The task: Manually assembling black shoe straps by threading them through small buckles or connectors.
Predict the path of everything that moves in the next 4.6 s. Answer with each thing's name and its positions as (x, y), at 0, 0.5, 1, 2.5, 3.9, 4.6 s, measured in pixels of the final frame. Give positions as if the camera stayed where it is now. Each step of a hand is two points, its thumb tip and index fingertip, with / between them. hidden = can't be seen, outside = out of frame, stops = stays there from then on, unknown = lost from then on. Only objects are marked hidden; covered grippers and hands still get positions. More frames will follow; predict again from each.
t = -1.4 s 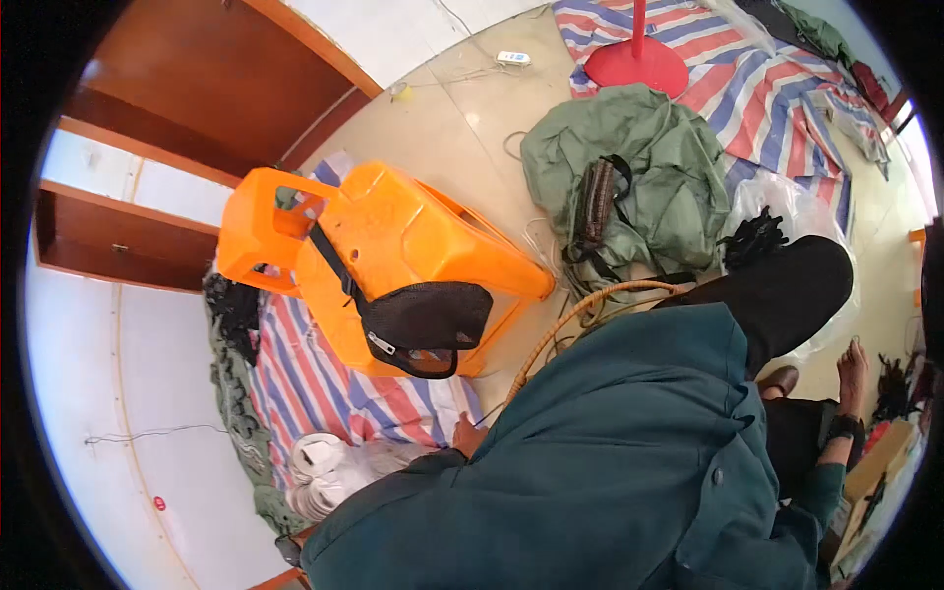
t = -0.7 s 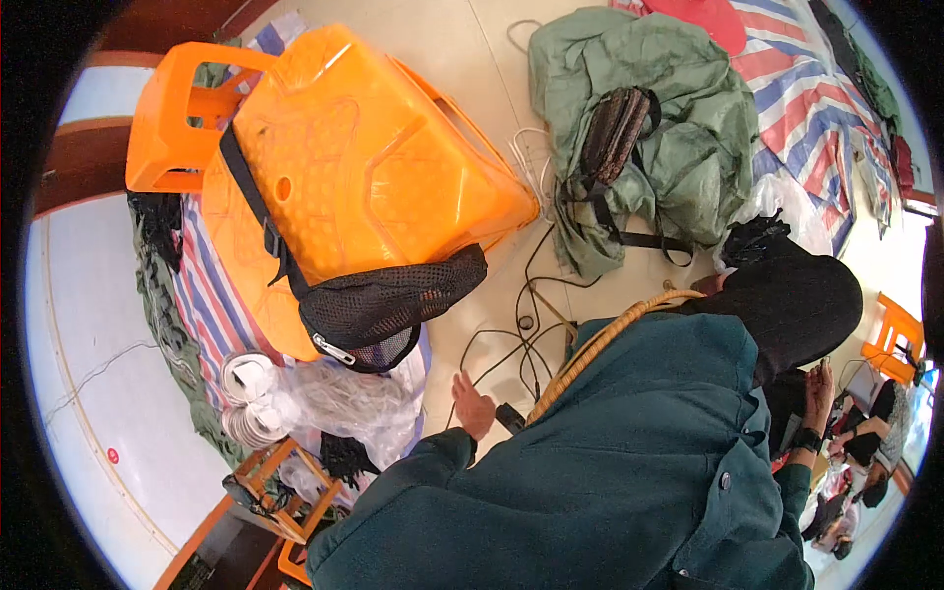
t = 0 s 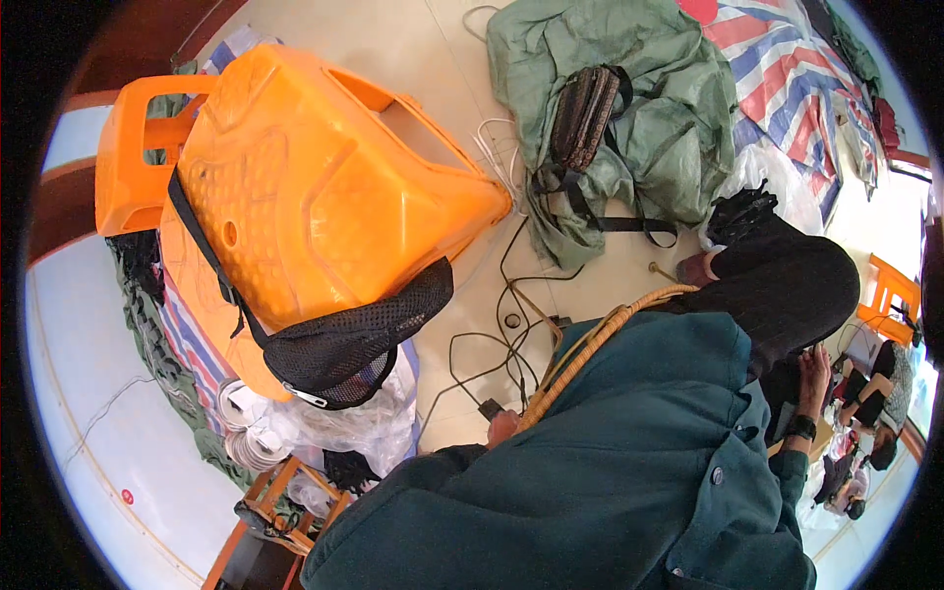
black electronic box with cables: (493, 410) (505, 406) hidden (397, 366) (424, 398) (435, 390)
left hand: (521, 417)/(517, 415) (521, 413)/(517, 397) (516, 403)/(513, 391) (385, 364)/(380, 348) (391, 396)/(358, 341) (401, 387)/(379, 321)
right hand: (815, 357)/(819, 345) (819, 348)/(818, 345) (815, 345)/(814, 339) (814, 359)/(810, 340) (808, 397)/(803, 385) (725, 384)/(706, 385)

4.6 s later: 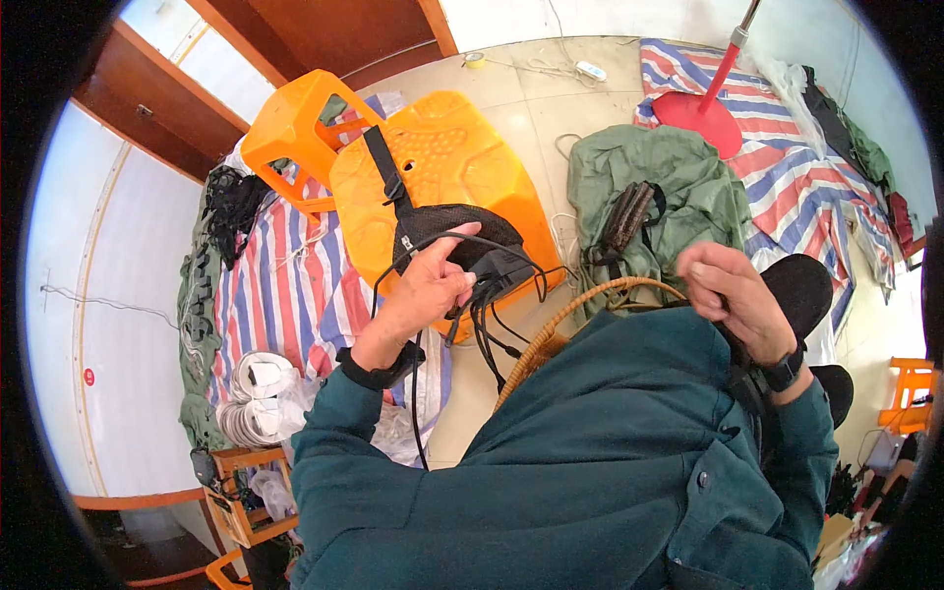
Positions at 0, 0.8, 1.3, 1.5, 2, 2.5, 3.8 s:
black mesh zip pouch with strap: (459, 237) (459, 255) (444, 185) (462, 140) (471, 177) stops
black electronic box with cables: (499, 273) (499, 283) (473, 275) (456, 270) (462, 253) (480, 252) (526, 266)
left hand: (469, 280)/(476, 231) (475, 311)/(480, 256) (429, 298)/(433, 235) (407, 295)/(409, 229) (421, 279)/(420, 220) (436, 270)/(433, 208) (411, 194)/(424, 194)
right hand: (698, 264)/(687, 273) (523, 259)/(532, 249) (489, 134)/(507, 150) (494, 68)/(512, 86) (518, 140)/(519, 154) (530, 237)/(519, 219) (572, 292)/(540, 244)

